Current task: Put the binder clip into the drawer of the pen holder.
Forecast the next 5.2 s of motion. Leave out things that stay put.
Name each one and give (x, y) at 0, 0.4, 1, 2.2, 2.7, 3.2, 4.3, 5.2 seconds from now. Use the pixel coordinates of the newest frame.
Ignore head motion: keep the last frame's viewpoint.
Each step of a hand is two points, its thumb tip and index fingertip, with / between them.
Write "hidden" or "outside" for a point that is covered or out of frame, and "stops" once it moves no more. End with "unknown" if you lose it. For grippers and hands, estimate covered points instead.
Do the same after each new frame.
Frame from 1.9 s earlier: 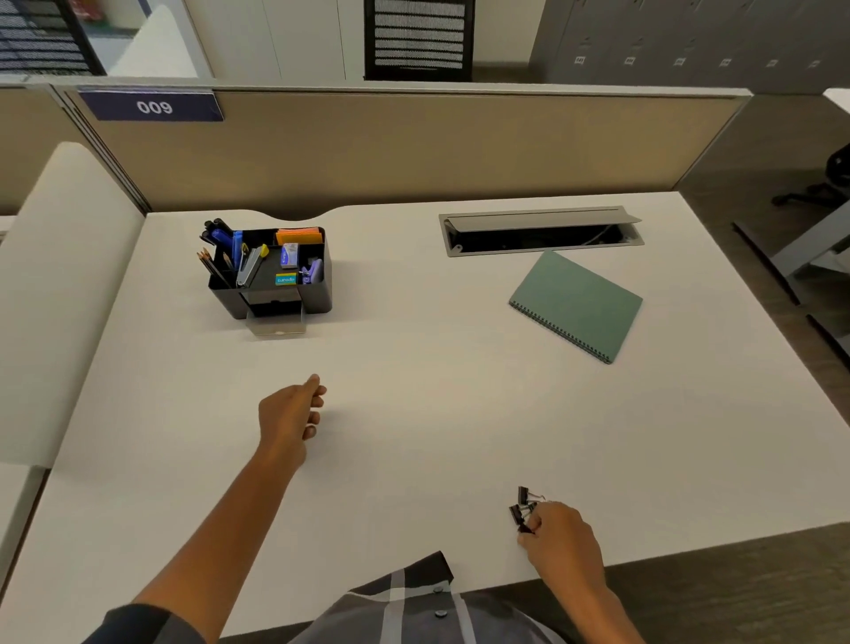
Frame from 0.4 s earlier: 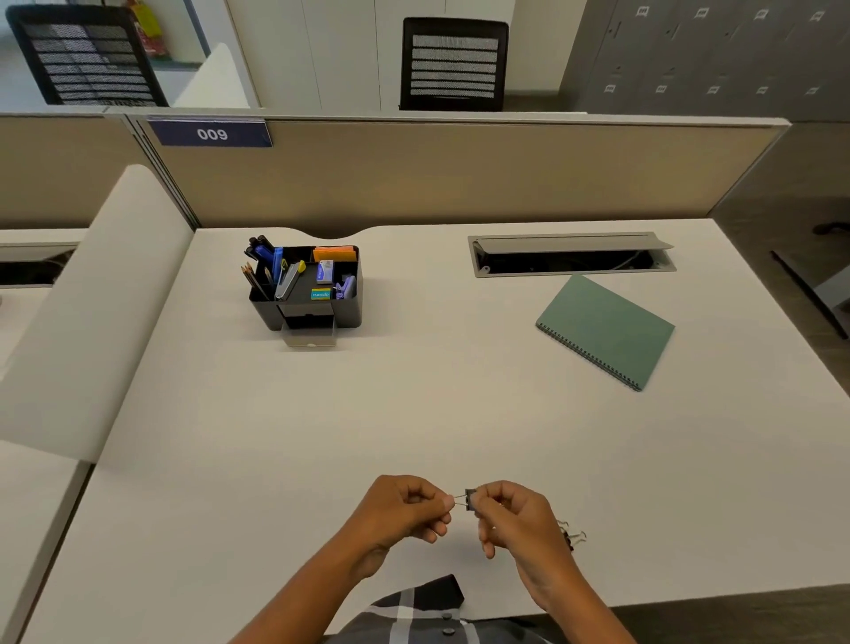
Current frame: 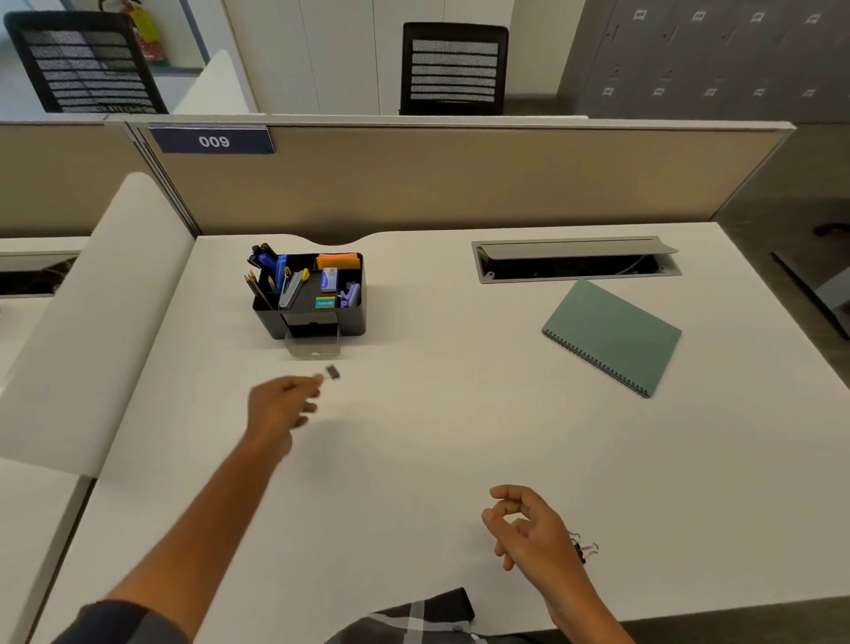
black binder clip: (332, 372) (300, 334) (306, 337) (313, 338) (313, 338) (313, 338) hidden hidden
black binder clip: hidden hidden hidden (547, 549) (509, 514) (471, 501) (324, 338) hidden
left hand: (322, 378)/(319, 387) (297, 334)/(290, 344) (298, 337)/(277, 338) (394, 445)/(397, 447) (481, 504)/(478, 507) (454, 494)/(449, 501) (318, 334)/(305, 340) (330, 386)/(331, 385)
right hand: (486, 512)/(492, 494) (506, 522)/(509, 507) (518, 521)/(521, 508) (547, 546)/(557, 569) (516, 514)/(511, 527) (474, 499)/(471, 506) (494, 519)/(495, 499) (587, 540)/(591, 535)

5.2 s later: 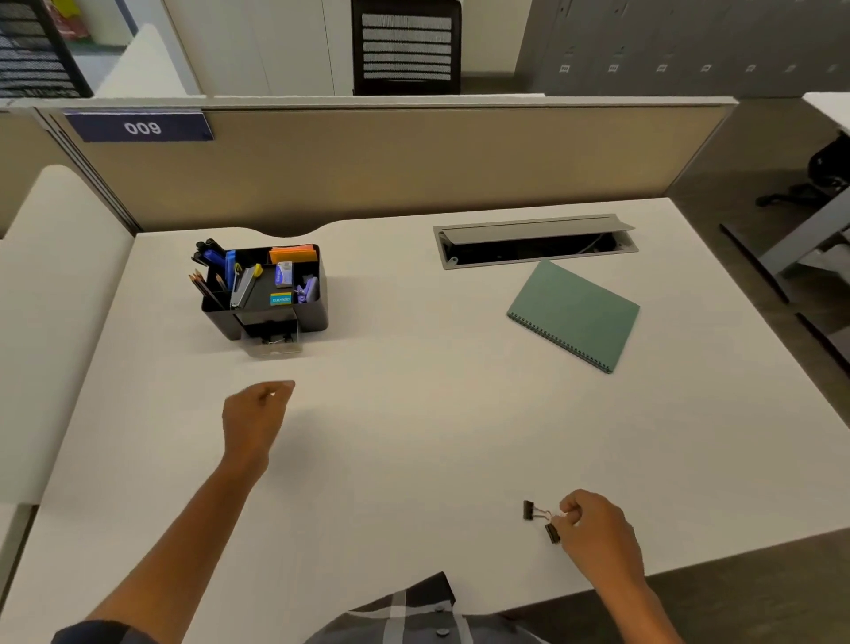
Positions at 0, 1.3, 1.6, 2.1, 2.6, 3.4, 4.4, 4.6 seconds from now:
black binder clip: (552, 532) (559, 529) (541, 536) (453, 495) (398, 451) (274, 337) hidden hidden
left hand: (291, 387)/(292, 385) (390, 476)/(393, 476) (411, 485)/(412, 486) (434, 504)/(435, 506) (380, 475)/(384, 476) (270, 334)/(256, 342) (258, 346)/(257, 348) (277, 376)/(276, 369)
right hand: (557, 517)/(561, 512) (546, 534)/(556, 526) (529, 549)/(531, 530) (445, 507)/(448, 484) (419, 486)/(427, 456) (479, 478)/(477, 478) (531, 501)/(537, 495) (539, 522)/(548, 519)

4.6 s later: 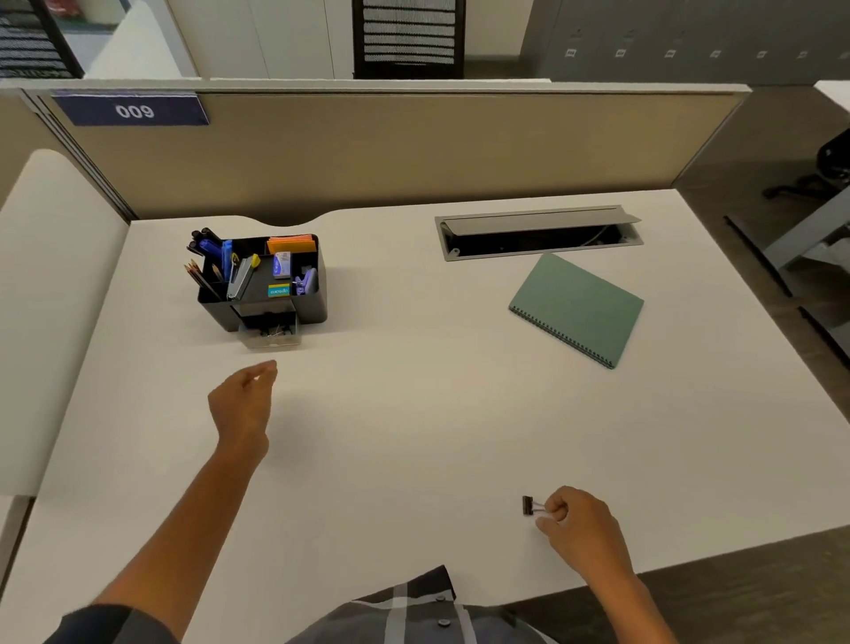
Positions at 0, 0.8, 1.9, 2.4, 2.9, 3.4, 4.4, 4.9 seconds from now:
black binder clip: (529, 506) (521, 505) (430, 465) (306, 373) (277, 326) (282, 331) hidden hidden
left hand: (275, 369)/(274, 363) (338, 423)/(343, 414) (410, 477)/(409, 482) (291, 393)/(288, 397) (272, 325)/(261, 331) (278, 328)/(262, 331) (281, 350)/(277, 335) (286, 340)/(269, 323)
right hand: (539, 518)/(548, 516) (512, 509)/(521, 507) (424, 483)/(431, 468) (429, 477)/(438, 462) (448, 476)/(453, 465) (451, 476)/(456, 464) (460, 484)/(459, 477) (460, 493)/(457, 489)

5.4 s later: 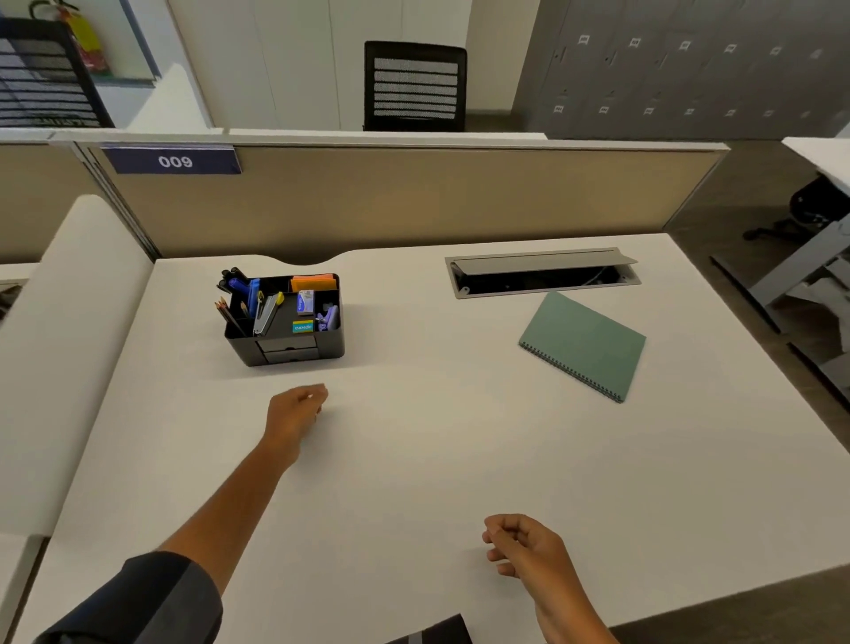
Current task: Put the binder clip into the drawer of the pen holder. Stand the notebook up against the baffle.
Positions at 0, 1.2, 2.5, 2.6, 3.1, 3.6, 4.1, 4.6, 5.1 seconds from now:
green spiral-bound desk calendar: (583, 345) (604, 341) (622, 329) (623, 324) (606, 302) (586, 306) (582, 303) stops
left hand: (324, 393)/(322, 391) (535, 344)/(522, 330) (551, 277)/(552, 293) (548, 275)/(556, 289) (550, 271)/(546, 276) (530, 289)/(530, 295) (538, 282)/(529, 291) (533, 278)/(526, 286) (517, 283)/(522, 293)
right hand: (492, 528)/(489, 527) (636, 391)/(645, 386) (703, 321)/(697, 307) (705, 315)/(698, 301) (663, 306)/(677, 289) (631, 334)/(622, 331) (620, 352)/(617, 327) (608, 353)/(616, 326) (605, 355)/(611, 333)

